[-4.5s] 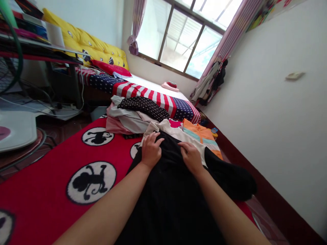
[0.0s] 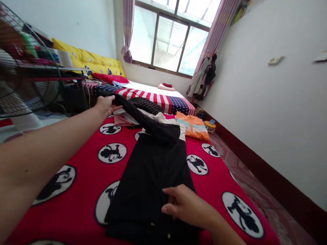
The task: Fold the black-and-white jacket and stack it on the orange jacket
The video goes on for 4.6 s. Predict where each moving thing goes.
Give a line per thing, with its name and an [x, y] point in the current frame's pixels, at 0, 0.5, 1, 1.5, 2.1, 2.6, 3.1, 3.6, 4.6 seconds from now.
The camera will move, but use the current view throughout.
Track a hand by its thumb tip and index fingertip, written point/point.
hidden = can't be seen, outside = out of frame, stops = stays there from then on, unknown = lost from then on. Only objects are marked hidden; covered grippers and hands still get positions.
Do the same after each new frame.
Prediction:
black-and-white zip jacket: [153, 174] [154, 159] [160, 157] [158, 157] [158, 158] [158, 158] [158, 159] [157, 161] [157, 178]
left hand: [115, 97]/[113, 96] [110, 113]/[110, 110] [165, 138]/[167, 133] [162, 135]/[164, 130] [158, 125]/[158, 122] [151, 134]/[153, 135] [158, 139]/[159, 133] [160, 135]/[161, 129] [138, 157]/[145, 157]
right hand: [163, 208]/[159, 195] [174, 129]/[169, 132] [188, 134]/[181, 132] [173, 139]/[182, 131] [181, 134]/[183, 135] [184, 135]/[184, 136] [178, 135]/[181, 129] [166, 139]/[166, 134] [171, 165]/[171, 162]

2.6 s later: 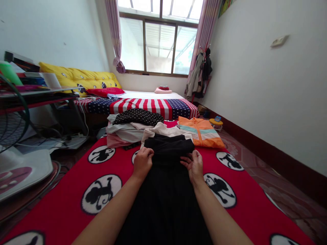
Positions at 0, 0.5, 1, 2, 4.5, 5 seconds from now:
black-and-white zip jacket: [165, 187] [164, 189] [163, 191] [167, 226] [171, 178] [171, 174]
left hand: [152, 154]/[154, 154] [161, 158]/[161, 150] [163, 153]/[162, 145] [137, 194]/[146, 190] [149, 153]/[140, 138] [163, 159]/[160, 149]
right hand: [193, 150]/[194, 150] [185, 151]/[187, 142] [171, 157]/[170, 150] [183, 203]/[182, 194] [194, 155]/[201, 148] [180, 159]/[184, 152]

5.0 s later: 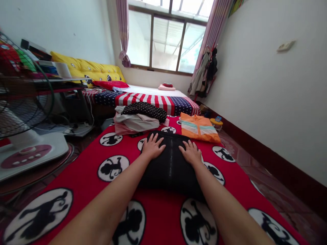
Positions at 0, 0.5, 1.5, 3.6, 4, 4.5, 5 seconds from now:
black-and-white zip jacket: [171, 162] [170, 169] [170, 164] [178, 162] [189, 157] [186, 181] [183, 180]
left hand: [164, 149]/[162, 141] [158, 144]/[155, 142] [128, 171]/[135, 167] [136, 175]/[134, 162] [162, 96]/[160, 91] [144, 177]/[141, 171] [159, 170]/[155, 167]
right hand: [179, 150]/[183, 144] [193, 148]/[195, 145] [209, 184]/[204, 179] [186, 137]/[185, 134] [220, 168]/[199, 170] [235, 206]/[234, 199] [209, 170]/[213, 161]

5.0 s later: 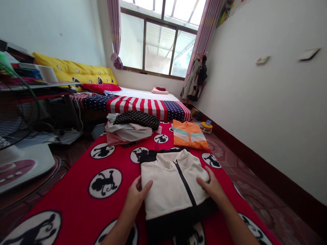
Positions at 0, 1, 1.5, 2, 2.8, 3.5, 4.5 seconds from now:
black-and-white zip jacket: [175, 189] [172, 182] [189, 177] [196, 113] [189, 134] stops
left hand: [152, 182]/[148, 177] [152, 188]/[147, 181] [164, 163]/[168, 162] [181, 116]/[180, 116] [173, 154]/[175, 154] [167, 184]/[170, 184] [146, 126]/[145, 116]
right hand: [199, 178]/[203, 168] [192, 177]/[193, 175] [215, 160]/[211, 161] [209, 119]/[210, 119] [185, 156]/[185, 148] [180, 175]/[181, 167] [180, 177]/[181, 170]

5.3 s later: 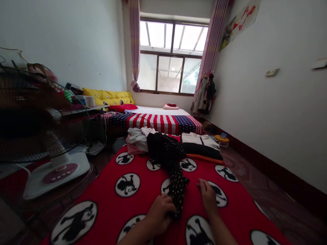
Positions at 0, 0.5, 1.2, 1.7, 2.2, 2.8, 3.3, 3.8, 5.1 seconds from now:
black top with polka-dot sleeves: [169, 158] [166, 165] [162, 179] [163, 182] [168, 199] [174, 200] [176, 196] [176, 202] [160, 205]
left hand: [170, 219]/[176, 217] [158, 193]/[159, 190] [146, 187]/[144, 179] [151, 190]/[148, 180] [154, 193]/[154, 183] [157, 192]/[159, 200] [176, 218]/[173, 195] [175, 217]/[173, 196] [120, 181]/[119, 176]
right hand: [201, 180]/[198, 181] [187, 188]/[186, 182] [178, 190]/[170, 187] [185, 171]/[180, 161] [182, 162]/[185, 163] [180, 182]/[180, 171] [206, 195]/[203, 174] unknown

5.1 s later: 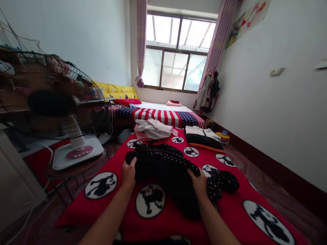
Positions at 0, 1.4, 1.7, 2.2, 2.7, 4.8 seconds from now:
black top with polka-dot sleeves: [171, 174] [168, 177] [166, 178] [175, 179] [206, 172] [176, 208]
left hand: [136, 157]/[134, 154] [110, 155]/[107, 146] [138, 158]/[136, 146] [164, 164]/[161, 159] [212, 139]/[208, 137] [130, 199]/[143, 182]
right hand: [189, 168]/[191, 168] [195, 190]/[192, 189] [202, 190]/[201, 184] [204, 209]/[213, 198] [207, 203]/[223, 191] [222, 172]/[219, 169]

